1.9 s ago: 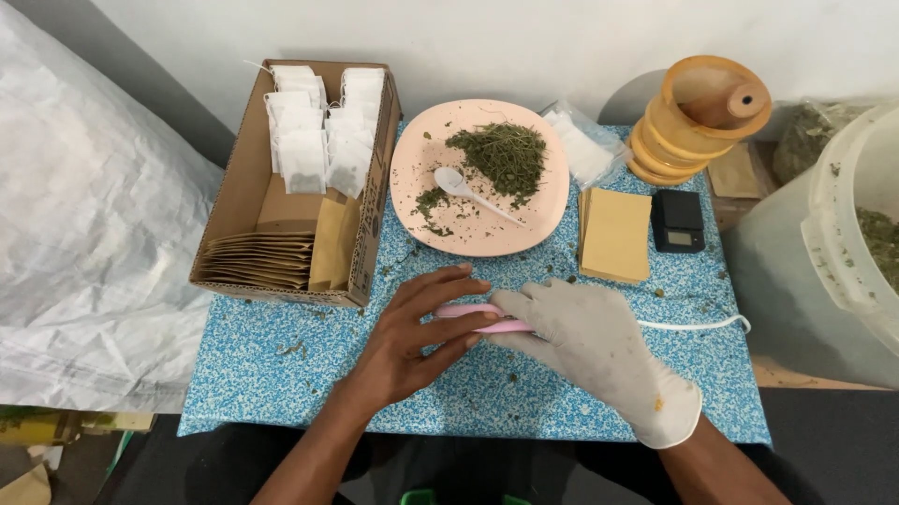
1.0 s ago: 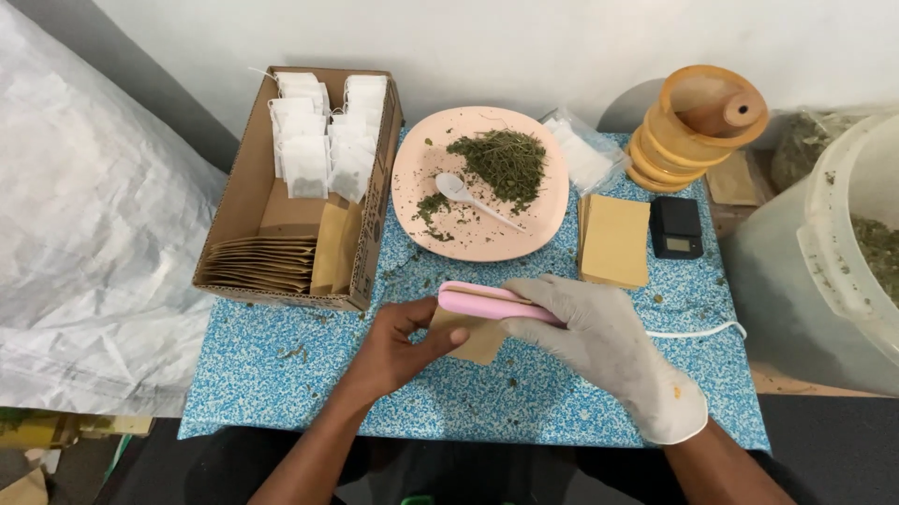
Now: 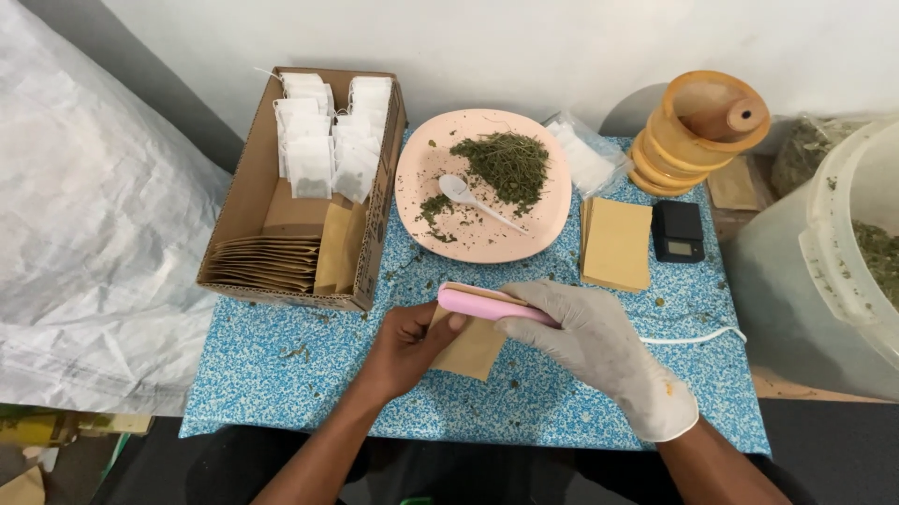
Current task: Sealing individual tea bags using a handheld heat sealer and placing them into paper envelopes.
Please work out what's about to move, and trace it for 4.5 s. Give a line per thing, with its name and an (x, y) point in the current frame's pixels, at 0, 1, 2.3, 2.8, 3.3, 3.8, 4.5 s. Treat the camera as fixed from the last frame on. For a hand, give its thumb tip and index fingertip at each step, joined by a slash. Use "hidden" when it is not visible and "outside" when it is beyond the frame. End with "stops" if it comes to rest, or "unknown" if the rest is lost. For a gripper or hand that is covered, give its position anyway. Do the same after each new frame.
pink handheld heat sealer: (507, 306) (506, 306) (540, 280) (558, 302) (538, 320) stops
brown paper envelope: (468, 342) (468, 344) (460, 323) (432, 302) (297, 235) (316, 229) (336, 237)
left hand: (460, 315)/(471, 336) (458, 317)/(462, 338) (453, 310)/(447, 340) (419, 286)/(440, 280) (277, 208)/(249, 268) (307, 200)/(320, 219) (326, 216)/(317, 169)
right hand: (503, 324)/(498, 288) (500, 325)/(497, 289) (534, 310)/(527, 263) (547, 330)/(549, 287) (531, 346)/(536, 306) (531, 345)/(535, 293) (527, 342)/(534, 296)

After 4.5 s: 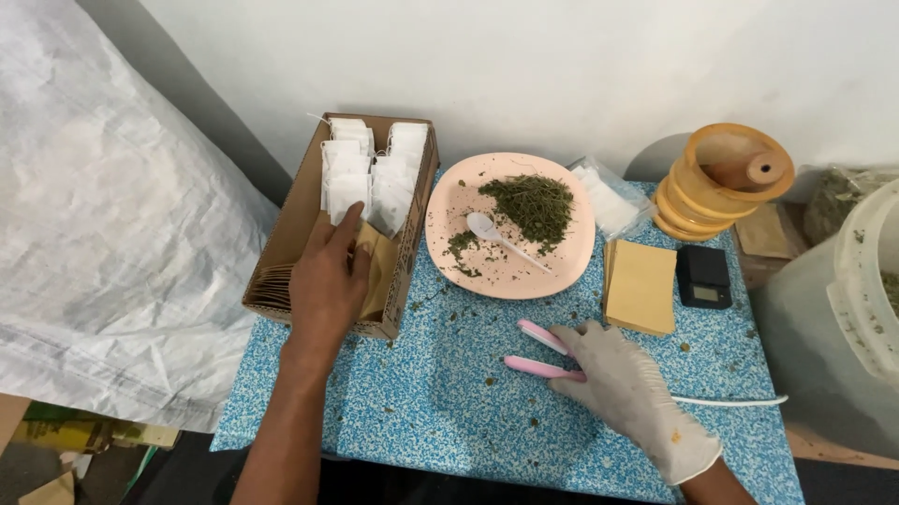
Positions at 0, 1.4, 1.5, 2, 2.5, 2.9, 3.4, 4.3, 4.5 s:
white tea bag: (389, 208) (389, 208) (389, 208) (389, 208) (389, 208) (389, 208) (391, 205) (370, 170) (368, 151)
left hand: (364, 247)/(358, 204) (358, 289)/(355, 282) (358, 291)/(353, 284) (359, 286)/(356, 290) (323, 216)/(319, 213) (388, 210)/(368, 201) (394, 214)/(370, 202) (359, 163)/(341, 179) (356, 148)/(344, 163)

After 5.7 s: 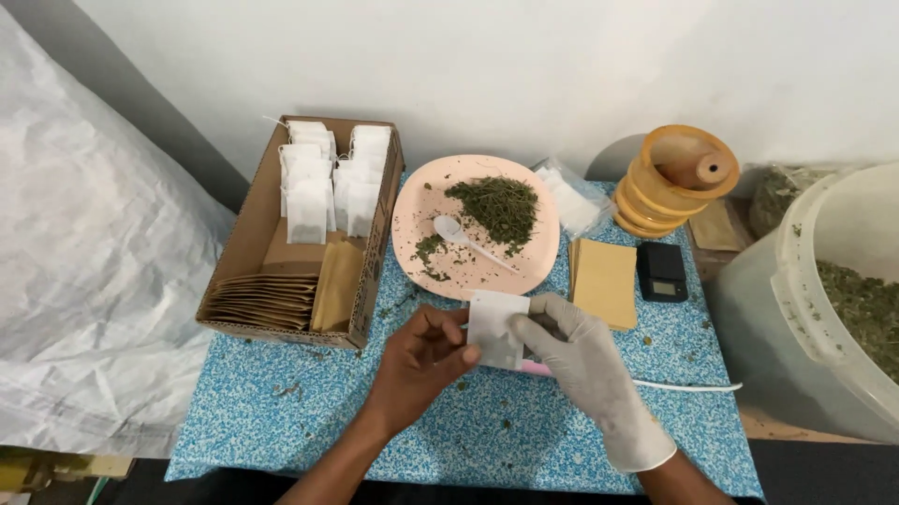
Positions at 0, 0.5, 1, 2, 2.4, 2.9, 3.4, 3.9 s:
pink handheld heat sealer: (537, 366) (536, 358) (535, 351) (548, 339) (529, 350) (524, 348) stops
white tea bag: (497, 330) (482, 343) (432, 309) (481, 336) (500, 349) stops
left hand: (474, 354)/(455, 347) (473, 346)/(467, 282) (428, 320)/(414, 253) (468, 349)/(465, 289) (485, 366)/(484, 304) stops
right hand: (512, 322)/(515, 338) (498, 338)/(491, 340) (527, 377)/(545, 321) (546, 370)/(530, 325) (522, 373)/(508, 341) (510, 371)/(512, 354) stops

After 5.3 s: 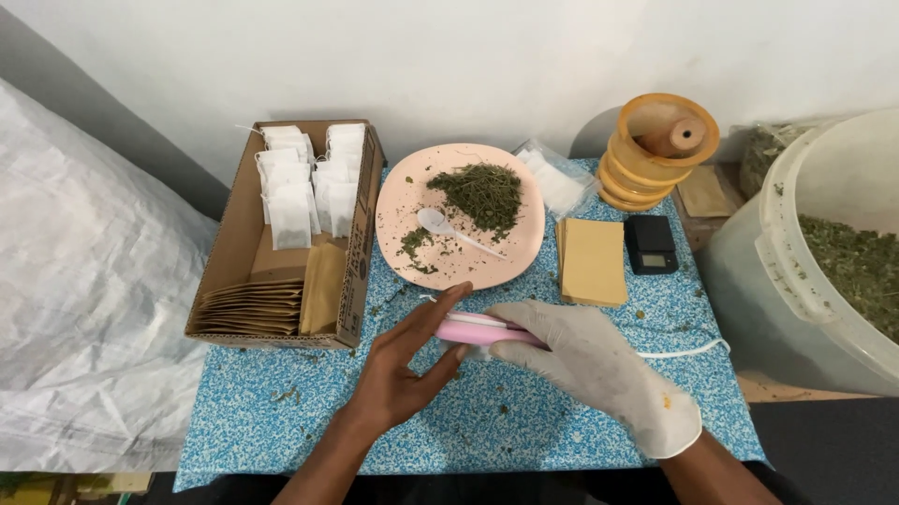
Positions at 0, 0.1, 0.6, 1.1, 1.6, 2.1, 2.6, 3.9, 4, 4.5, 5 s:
pink handheld heat sealer: (499, 332) (496, 332) (491, 336) (492, 336) (490, 338) (493, 344) (491, 347) (493, 349) (493, 347) (489, 352) (484, 352)
left hand: (465, 352)/(457, 286) (468, 353)/(456, 284) (467, 350)/(440, 265) (468, 349)/(438, 263) (462, 346)/(456, 327) (463, 354)/(485, 323) (463, 358)/(483, 325) (459, 367)/(486, 343) (459, 367)/(486, 345) (459, 370)/(480, 332) (457, 370)/(474, 327)
right hand: (489, 352)/(482, 324) (491, 351)/(483, 326) (490, 356)/(476, 317) (491, 354)/(483, 321) (484, 353)/(482, 340) (483, 360)/(488, 353) (483, 363)/(498, 361) (480, 369)/(489, 359) stops

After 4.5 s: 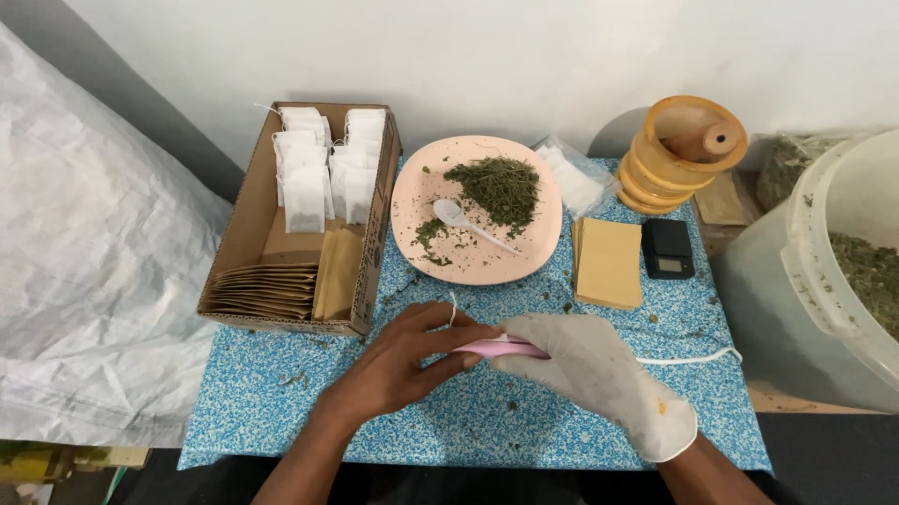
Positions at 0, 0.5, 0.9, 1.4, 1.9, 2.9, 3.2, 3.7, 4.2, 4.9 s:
pink handheld heat sealer: (504, 346) (499, 347) (501, 340) (509, 315) (504, 316) (499, 322) (499, 324) (500, 322) (502, 324) (542, 292)
white tea bag: (492, 338) (481, 339) (477, 331) (476, 319) (470, 326) (469, 337) (469, 336) (470, 333) (470, 333) (456, 309)
left hand: (474, 363)/(499, 326) (472, 363)/(491, 321) (475, 358)/(466, 266) (469, 328)/(449, 290) (472, 334)/(483, 318) (472, 341)/(482, 347) (471, 340)/(484, 339) (470, 340)/(485, 331) (471, 340)/(486, 332) (461, 311)/(473, 309)
right hand: (494, 364)/(508, 360) (491, 366)/(503, 360) (491, 359)/(501, 356) (504, 334)/(493, 324) (501, 333)/(486, 327) (497, 335)/(492, 338) (496, 338)/(488, 334) (499, 336)/(484, 326) (497, 339)/(486, 336) (530, 309)/(536, 277)

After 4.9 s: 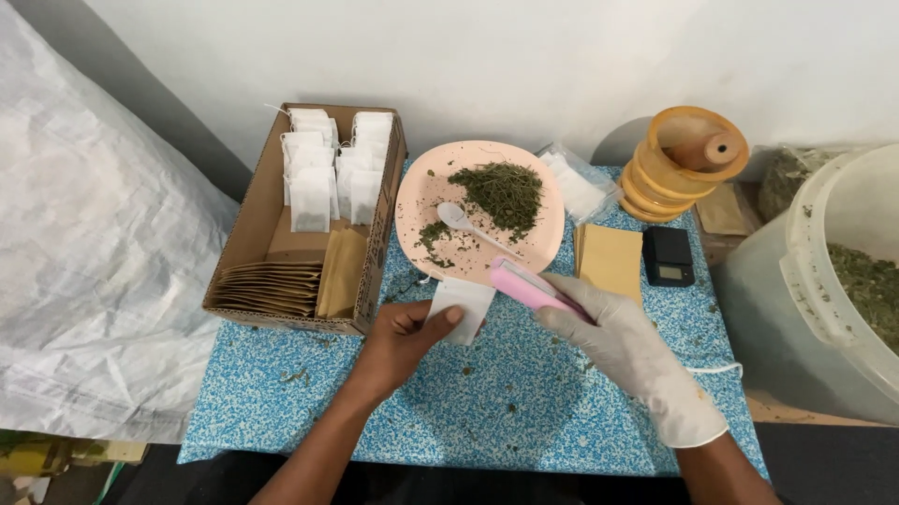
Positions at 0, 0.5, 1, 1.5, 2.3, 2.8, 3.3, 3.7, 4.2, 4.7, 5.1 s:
pink handheld heat sealer: (545, 295) (536, 321) (535, 336) (542, 336) (548, 343) stops
white tea bag: (459, 310) (451, 300) (457, 302) (450, 287) (448, 286) (447, 287) (450, 294) (448, 296) (473, 324) (502, 362) (500, 360)
brown paper envelope: (611, 264) (611, 264) (611, 264) (611, 264) (611, 264) (617, 255) (612, 247) (583, 270) (546, 313) (510, 323) (505, 324)
left hand: (465, 312)/(476, 311) (455, 296)/(468, 296) (456, 303)/(466, 305) (451, 288)/(457, 284) (449, 286)/(456, 284) (448, 289)/(456, 285) (450, 300)/(459, 293) (448, 303)/(456, 294) (473, 331)/(489, 312) (508, 363)/(521, 352) (499, 363)/(504, 378)
right hand: (533, 312)/(539, 280) (526, 352)/(525, 304) (523, 364)/(525, 321) (522, 352)/(533, 306) (607, 310)/(610, 288) (628, 265)/(633, 262) (646, 254)/(632, 257) (628, 275)/(605, 273) (584, 302)/(568, 305) (539, 323)/(525, 320) (543, 320)/(518, 297)

